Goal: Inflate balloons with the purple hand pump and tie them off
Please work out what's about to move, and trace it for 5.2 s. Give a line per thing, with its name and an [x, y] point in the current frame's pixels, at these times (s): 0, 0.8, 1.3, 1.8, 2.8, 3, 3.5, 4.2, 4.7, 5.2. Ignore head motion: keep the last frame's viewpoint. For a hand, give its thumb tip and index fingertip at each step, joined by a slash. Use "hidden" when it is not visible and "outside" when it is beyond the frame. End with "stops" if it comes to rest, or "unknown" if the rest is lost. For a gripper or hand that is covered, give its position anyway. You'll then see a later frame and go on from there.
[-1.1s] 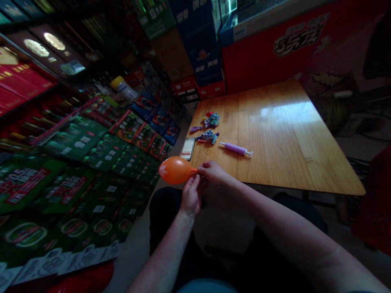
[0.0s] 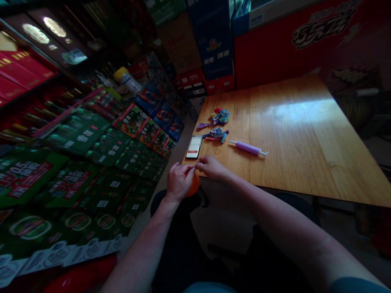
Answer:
orange balloon: [192, 185] [196, 191] [204, 196] [202, 194] [201, 199] [200, 196] [202, 192] [203, 199] [203, 202] [197, 204]
thin rubber band: [217, 151] [207, 162] [200, 171] [201, 175] hidden hidden hidden hidden hidden hidden
left hand: [195, 169]/[198, 169] [193, 169]/[192, 170] [200, 173]/[199, 174] [198, 172]/[196, 171] [198, 173]/[194, 172] [196, 175]/[191, 175] [197, 173]/[194, 172] [202, 178]/[201, 177] [206, 179]/[202, 178] [194, 185]/[192, 182]
right hand: [196, 166]/[198, 171] [205, 154]/[206, 159] [199, 169]/[199, 171] [198, 166]/[200, 168] [193, 169]/[192, 172] [193, 174]/[195, 173] [194, 172]/[199, 172] [198, 167]/[200, 169] [191, 177]/[196, 178] [193, 186]/[202, 183]

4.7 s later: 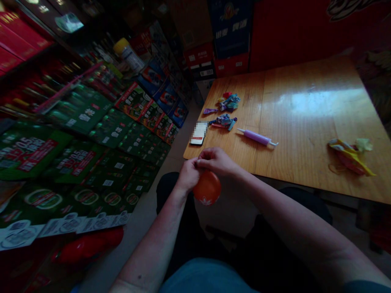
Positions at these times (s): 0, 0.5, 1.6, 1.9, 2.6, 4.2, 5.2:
orange balloon: [207, 187] [202, 189] [203, 173] [204, 171] [207, 179] [206, 169] [208, 178]
left hand: [212, 166]/[207, 164] [200, 170]/[197, 167] [202, 158]/[199, 157] [197, 155]/[194, 155] [209, 163]/[205, 160] [205, 161]/[209, 157] [201, 160]/[204, 161]
right hand: [197, 162]/[201, 164] [198, 171]/[207, 169] [202, 157]/[200, 159] [201, 155]/[201, 156] [203, 160]/[202, 154] [206, 154]/[209, 154] [203, 158]/[201, 158]

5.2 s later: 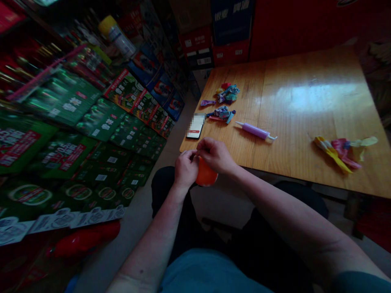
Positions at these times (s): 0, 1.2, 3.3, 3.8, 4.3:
orange balloon: [206, 173] [209, 155] outside stops
left hand: [198, 155]/[201, 155] [208, 160]/[204, 151] unknown
right hand: [201, 153]/[199, 153] [224, 144]/[226, 145] outside [369, 270]/[357, 251] [300, 202]/[297, 193]

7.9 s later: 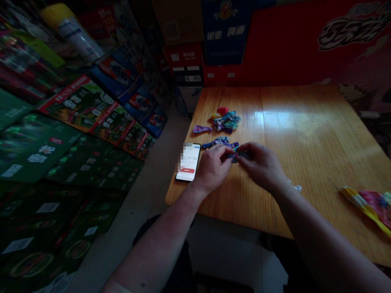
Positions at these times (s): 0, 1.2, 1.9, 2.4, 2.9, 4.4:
purple hand pump: [269, 173] [269, 173] [269, 173] [269, 173] [270, 175] [249, 181]
light blue balloon: [235, 154] [226, 155] [228, 156] [222, 153] [220, 152] [224, 155]
left hand: [231, 158]/[236, 155] [228, 150]/[221, 152] [239, 157]/[238, 158] [233, 157]/[229, 155] [231, 155]/[225, 151] [231, 160]/[229, 156]
right hand: [237, 156]/[235, 152] [235, 166]/[240, 171] [237, 165]/[238, 171] [259, 171]/[262, 170] [262, 176]/[262, 176] [239, 172]/[245, 184]

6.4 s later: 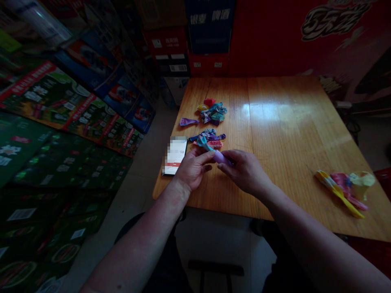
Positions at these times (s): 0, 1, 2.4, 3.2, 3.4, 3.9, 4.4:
purple hand pump: [229, 164] [227, 155] [224, 137] [222, 138] [223, 137] [220, 137] [228, 142]
light blue balloon: [203, 142] [202, 142] [196, 135] [193, 136] [194, 135] [192, 136] [193, 141]
left hand: [217, 151]/[214, 149] [214, 142]/[219, 141] [207, 128]/[210, 126] [203, 130]/[209, 126] [204, 129]/[210, 124] [200, 129]/[207, 125] [208, 133]/[215, 130]
right hand: [218, 165]/[218, 162] [231, 153]/[232, 152] [247, 139]/[250, 135] [249, 137]/[247, 134] [250, 138]/[248, 134] [257, 139]/[252, 136] [255, 143]/[253, 141]

